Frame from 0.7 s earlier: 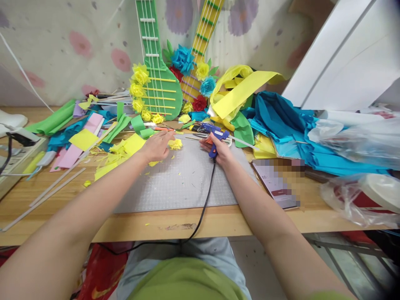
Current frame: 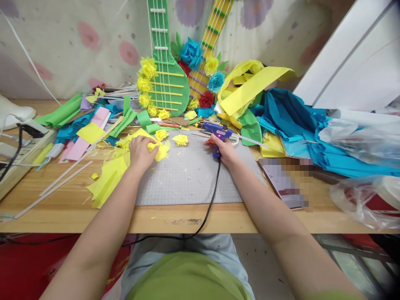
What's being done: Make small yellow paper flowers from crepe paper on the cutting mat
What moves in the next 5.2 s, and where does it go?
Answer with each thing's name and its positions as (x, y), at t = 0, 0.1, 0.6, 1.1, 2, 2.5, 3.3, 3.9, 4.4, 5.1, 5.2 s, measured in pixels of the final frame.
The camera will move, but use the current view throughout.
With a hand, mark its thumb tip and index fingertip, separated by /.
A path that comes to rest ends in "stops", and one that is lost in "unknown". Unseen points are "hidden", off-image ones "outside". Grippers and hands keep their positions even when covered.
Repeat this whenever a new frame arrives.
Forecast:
blue hot glue gun: (218, 133) (218, 133) (217, 133) (218, 133) (200, 148) (200, 147) (200, 147) (212, 139) (218, 135) stops
yellow crepe paper petal: hidden hidden hidden (147, 146) (174, 150) (175, 150) (174, 148) (168, 143) hidden hidden hidden
left hand: (159, 147)/(156, 146) (163, 148)/(160, 146) (161, 147)/(158, 149) (151, 140)/(153, 138) (175, 150)/(172, 152) (177, 152)/(174, 153) (176, 150)/(173, 152) (169, 143)/(168, 141) (175, 132)/(180, 118) (181, 147)/(184, 124) (179, 147)/(182, 122)
right hand: (212, 135)/(210, 140) (211, 135)/(210, 140) (209, 136)/(209, 142) (209, 137)/(209, 142) (193, 154)/(196, 153) (194, 154)/(196, 154) (194, 154)/(196, 154) (205, 142)/(211, 151) (211, 136)/(214, 145) stops

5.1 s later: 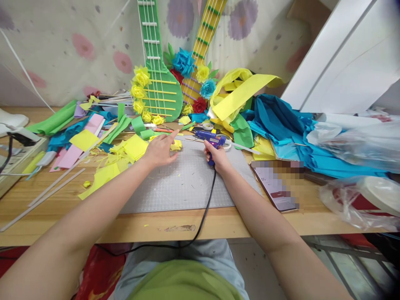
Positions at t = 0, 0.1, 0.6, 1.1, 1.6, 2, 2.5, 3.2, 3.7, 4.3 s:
left hand: (175, 152)/(178, 130) (173, 152)/(175, 128) (169, 154)/(178, 131) (169, 152)/(177, 130) (167, 147)/(169, 124) (175, 154)/(174, 128) (159, 139)/(157, 135) (162, 148)/(170, 146) (161, 151)/(167, 149) (165, 141)/(162, 140)

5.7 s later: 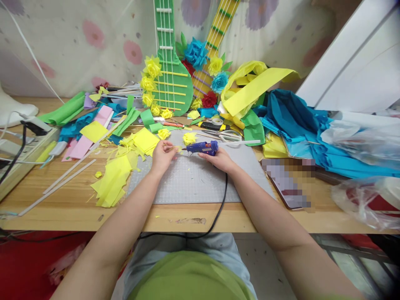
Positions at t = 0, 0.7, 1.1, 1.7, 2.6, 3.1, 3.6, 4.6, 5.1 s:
blue hot glue gun: (204, 148) (206, 146) (217, 139) (222, 134) stops
yellow crepe paper petal: (179, 149) (180, 150) (181, 150) (182, 148) (188, 128) (190, 130) (189, 132) hidden hidden
left hand: (179, 148)/(171, 145) (182, 149)/(173, 146) (183, 149)/(177, 149) (183, 151)/(179, 148) (184, 132)/(182, 127) (186, 129)/(187, 130) (187, 132)/(188, 133) (190, 133)/(191, 128) (189, 132)/(191, 125)
right hand: (198, 154)/(198, 151) (200, 153)/(202, 153) (209, 142)/(214, 150) (218, 135)/(218, 146) stops

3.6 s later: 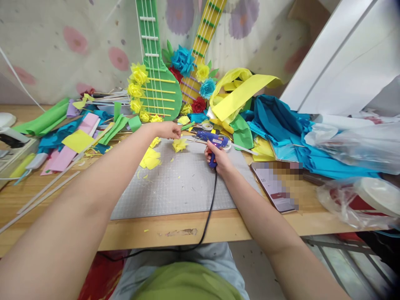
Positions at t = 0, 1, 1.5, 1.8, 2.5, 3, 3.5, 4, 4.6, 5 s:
blue hot glue gun: (213, 139) (213, 139) (213, 139) (213, 140) (213, 140) (212, 141) (211, 142) (210, 142) (197, 154) (196, 154)
yellow crepe paper petal: hidden hidden hidden hidden hidden hidden hidden (150, 152) (171, 157) (171, 157)
left hand: (177, 139)/(178, 139) (180, 140)/(182, 135) (179, 139)/(181, 131) (178, 143)/(181, 131) (178, 145)/(181, 135) (166, 136)/(167, 131) (154, 152)/(150, 152) (154, 149)/(151, 149) (170, 156)/(164, 153) (170, 156)/(163, 153)
right hand: (207, 141)/(208, 151) (207, 141)/(208, 151) (208, 141)/(208, 151) (208, 142)/(208, 151) (208, 141)/(207, 152) (207, 142)/(205, 150) (205, 144)/(203, 151) (203, 145)/(203, 153) (190, 160)/(191, 156) (191, 161)/(190, 156)

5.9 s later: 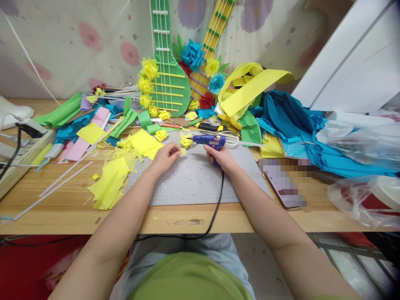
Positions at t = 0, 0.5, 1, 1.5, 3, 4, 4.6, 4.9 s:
blue hot glue gun: (211, 142) (219, 136) stops
yellow crepe paper petal: (182, 152) (175, 147) (181, 136) (181, 141) hidden hidden hidden hidden
left hand: (182, 153)/(179, 152) (178, 149)/(175, 148) (184, 140)/(177, 139) (184, 139)/(175, 135) (183, 138)/(174, 135) (156, 144)/(153, 145) (159, 152)/(156, 151) (159, 150)/(157, 151)
right hand: (204, 146)/(209, 153) (214, 137)/(214, 147) stops

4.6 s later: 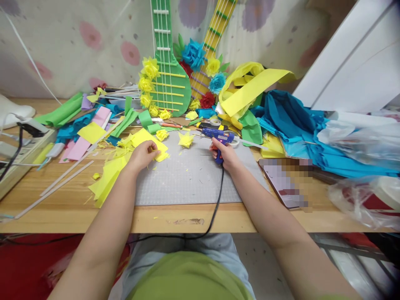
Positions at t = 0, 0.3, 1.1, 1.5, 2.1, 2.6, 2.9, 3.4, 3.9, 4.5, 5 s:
blue hot glue gun: (219, 136) (220, 135) (219, 136) (217, 138) (215, 138) (214, 140) (206, 146) (204, 148) (204, 148) (208, 144) (220, 136)
yellow crepe paper petal: hidden (154, 150) (152, 143) (168, 144) (181, 143) (177, 147) (177, 148) (177, 149) (178, 149) (181, 150) (171, 139)
left hand: (159, 152)/(157, 151) (159, 150)/(157, 151) (155, 140)/(155, 138) (174, 143)/(170, 142) (184, 147)/(182, 147) (178, 146)/(172, 145) (180, 148)/(173, 145) (180, 150)/(173, 146) (181, 150)/(174, 146) (184, 151)/(179, 145) (174, 143)/(168, 134)
right hand: (213, 138)/(212, 147) (213, 138)/(213, 147) (213, 139)/(212, 147) (210, 141)/(211, 149) (208, 142)/(210, 149) (207, 143)/(208, 150) (200, 152)/(202, 154) (199, 155)/(198, 152) (198, 156)/(198, 153) (202, 150)/(204, 153) (214, 138)/(214, 147)

